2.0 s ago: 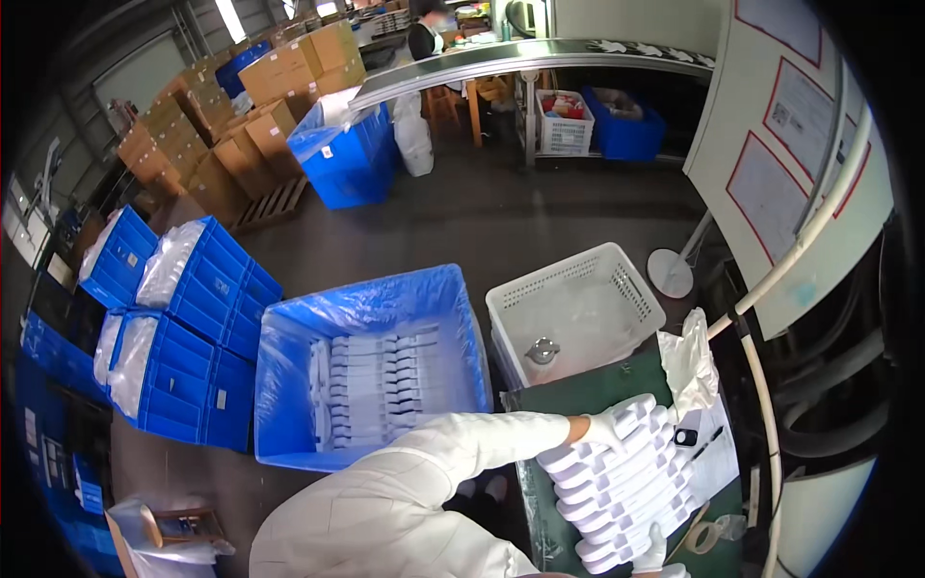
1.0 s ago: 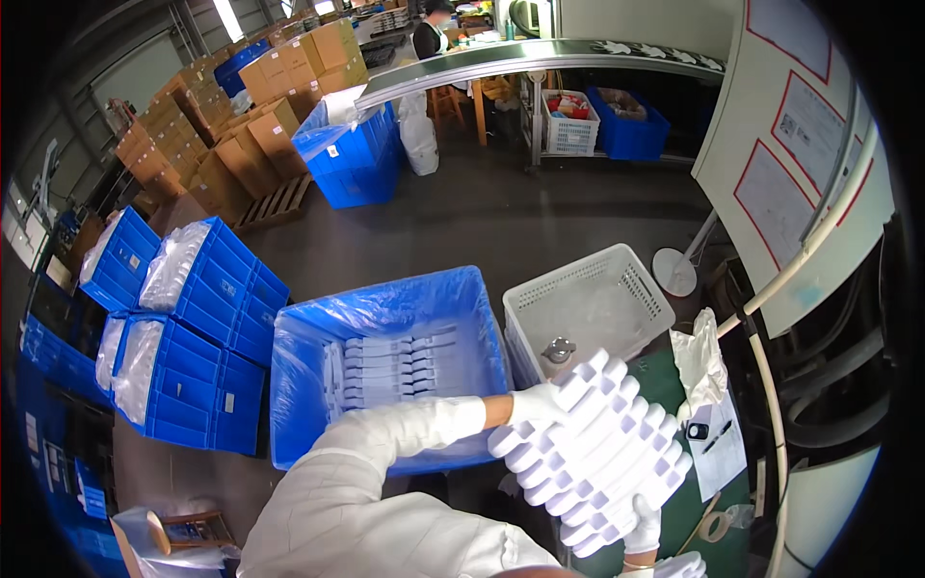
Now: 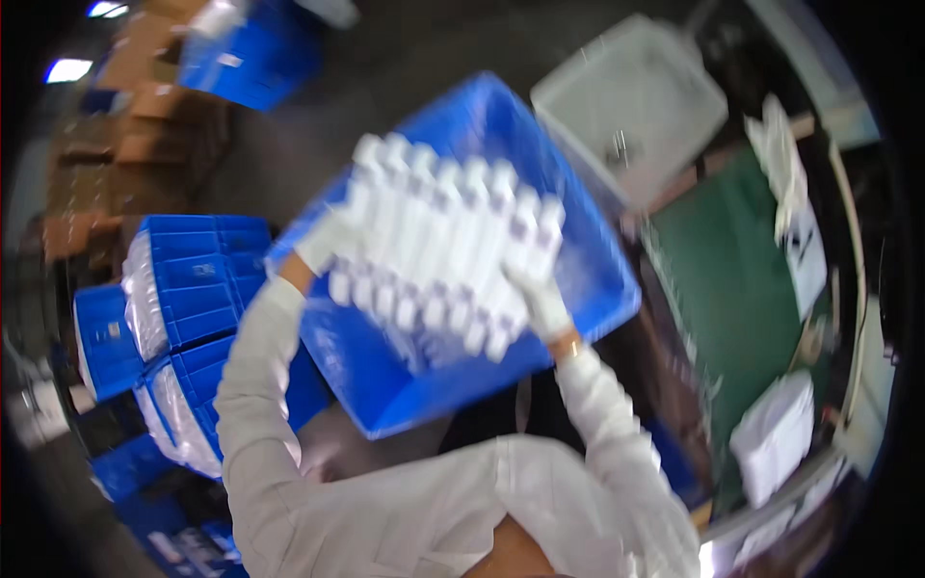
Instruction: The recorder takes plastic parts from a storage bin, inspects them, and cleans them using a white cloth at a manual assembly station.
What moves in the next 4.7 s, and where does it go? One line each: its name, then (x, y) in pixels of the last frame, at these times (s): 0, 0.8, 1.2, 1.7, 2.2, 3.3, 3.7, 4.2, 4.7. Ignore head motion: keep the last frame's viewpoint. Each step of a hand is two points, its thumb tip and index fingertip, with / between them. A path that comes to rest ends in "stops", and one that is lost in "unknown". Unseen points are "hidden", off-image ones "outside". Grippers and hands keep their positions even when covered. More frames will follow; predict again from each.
stack of white plastic parts: (445, 246) (481, 218) (499, 222) (488, 220) (490, 225) (510, 225) (504, 240) (520, 260) (519, 263)
left hand: (372, 233)/(375, 227) (455, 185)/(454, 179) (481, 182)/(470, 173) (424, 203)/(418, 199) (422, 213)/(430, 209) (440, 206)/(447, 202) (431, 241)/(437, 233) (515, 327)/(502, 316) (507, 319)/(492, 307)
right hand: (508, 269)/(504, 249) (545, 247)/(522, 243) (542, 257)/(532, 256) (531, 221)/(537, 205) (508, 162)/(495, 141) (524, 162)/(507, 150) (561, 294)/(551, 277) (595, 295)/(595, 272) (597, 296)/(594, 273)

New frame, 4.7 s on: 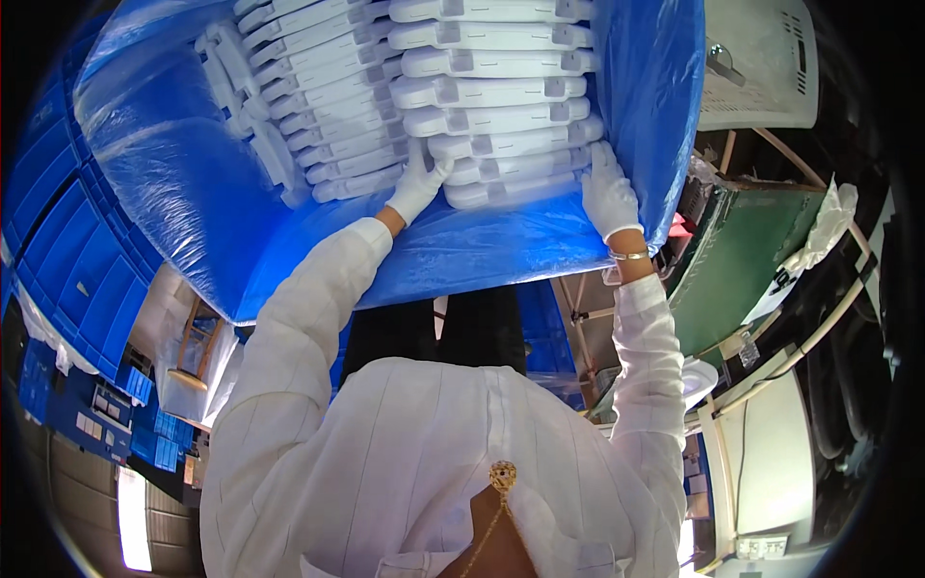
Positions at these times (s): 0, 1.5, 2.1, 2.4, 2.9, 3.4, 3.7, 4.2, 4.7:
stack of white plastic parts: (496, 79) (495, 30) (492, 32) (500, 32) (499, 16) (496, 24) (500, 27) (498, 16) (498, 16)
left hand: (451, 155)/(426, 124) outside (386, 90)/(394, 81) (397, 79)/(396, 73) (438, 72)/(413, 56) (401, 1)/outside outside (422, 26)/(393, 12) unknown
right hand: (586, 175)/(597, 145) (588, 178)/(598, 146) (570, 102)/(589, 83) (566, 88)/(594, 90) (593, 63)/(587, 39) outside outside (561, 15)/outside (532, 202)/(536, 194)

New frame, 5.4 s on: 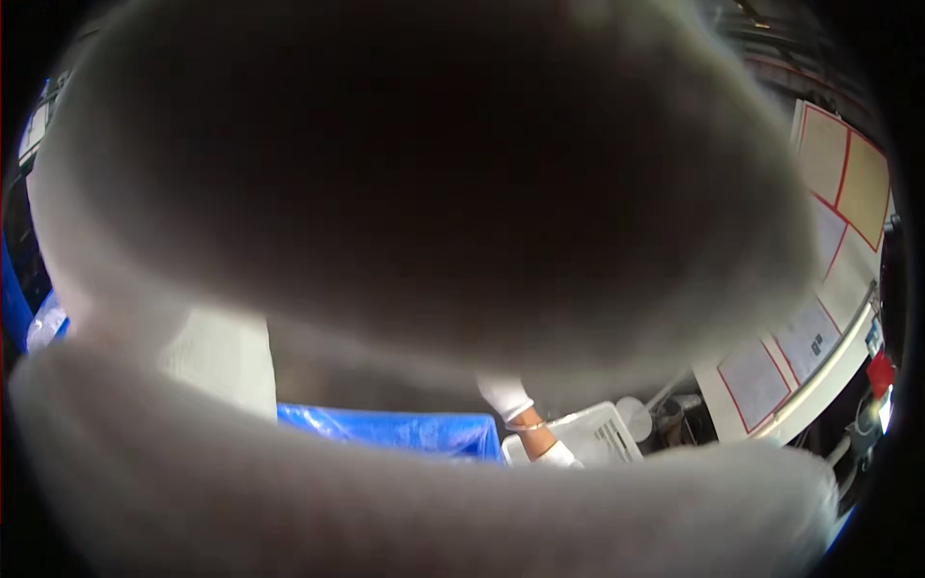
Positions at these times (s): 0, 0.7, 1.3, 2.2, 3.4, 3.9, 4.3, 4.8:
left hand: (390, 428)/(401, 382) (520, 350)/(506, 259) (482, 469)/(487, 441) outside outside outside outside outside
right hand: (465, 354)/(462, 330) (456, 573)/(457, 566) outside outside unknown

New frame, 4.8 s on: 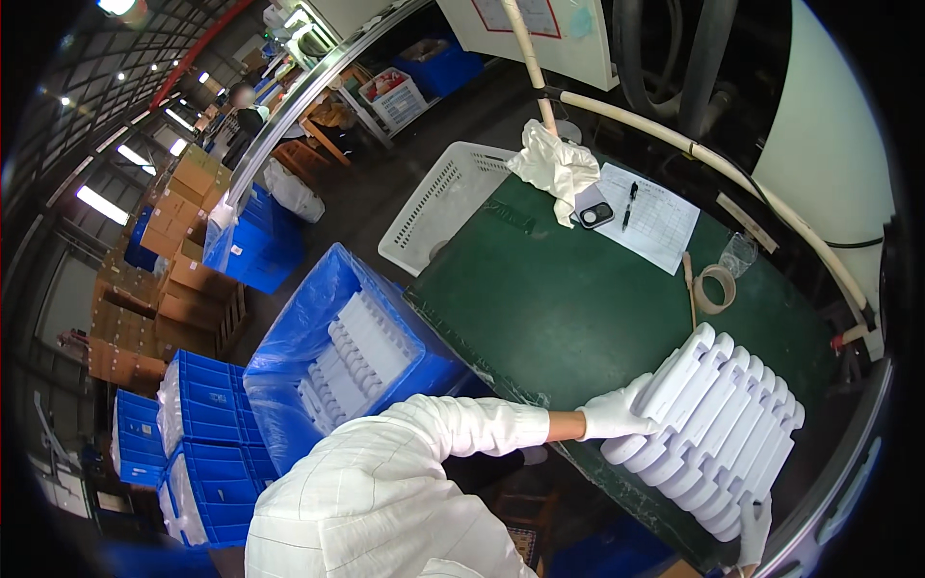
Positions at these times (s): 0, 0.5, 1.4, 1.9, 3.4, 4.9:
stack of white plastic parts: (711, 431) (702, 438) (669, 492) (674, 496) outside outside
left hand: (656, 428)/(649, 373) (642, 443)/(641, 400) (586, 480)/(609, 467) (616, 461)/(627, 438) (581, 534)/(624, 523) outside
right hand: (751, 496)/(758, 484) (728, 531)/(742, 513) (669, 568)/(702, 544) (699, 563)/(721, 541) outside outside

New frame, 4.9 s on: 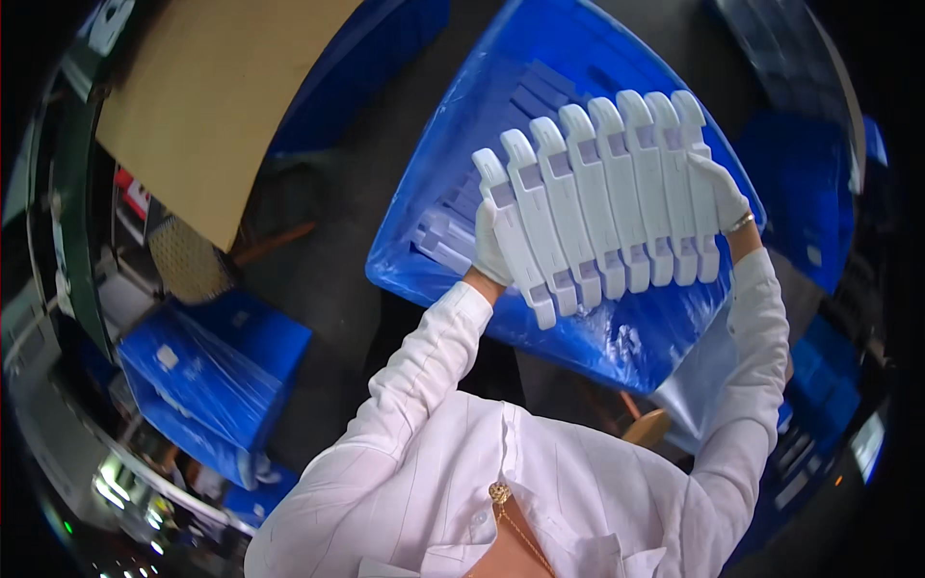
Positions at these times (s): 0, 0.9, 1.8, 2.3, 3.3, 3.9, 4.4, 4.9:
stack of white plastic parts: (600, 202) (528, 167) (522, 169) (536, 170) (535, 202) hidden hidden hidden
left hand: (484, 197)/(533, 179) (491, 201)/(494, 191) (536, 251)/(504, 200) unknown
right hand: (698, 167)/(679, 159) (559, 97)/(545, 100) (557, 106)/(557, 88) (549, 107)/(548, 96) (555, 97)/(560, 81) (348, 315)/(348, 303) (281, 264)/(294, 254) (244, 211)/(251, 187)

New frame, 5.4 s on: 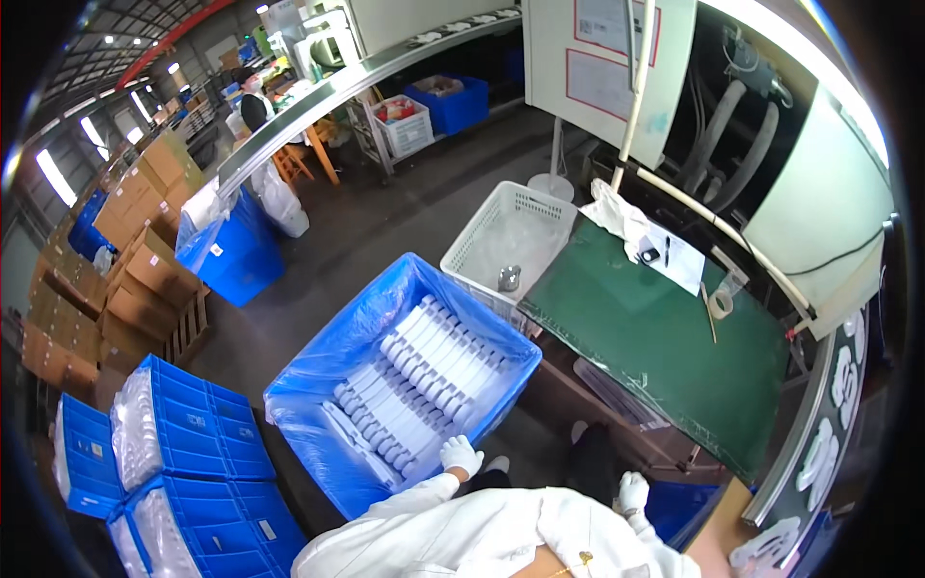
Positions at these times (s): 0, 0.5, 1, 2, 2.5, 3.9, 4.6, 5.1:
left hand: (481, 455)/(462, 443) (476, 451)/(444, 440) (472, 448)/(446, 435) (462, 467)/(432, 453) (462, 462)/(432, 450) (780, 519)/(814, 503) unknown
right hand: (625, 475)/(624, 485) (657, 442)/(659, 456) (625, 487)/(627, 489) (613, 490)/(608, 489) (620, 486)/(616, 485) unknown

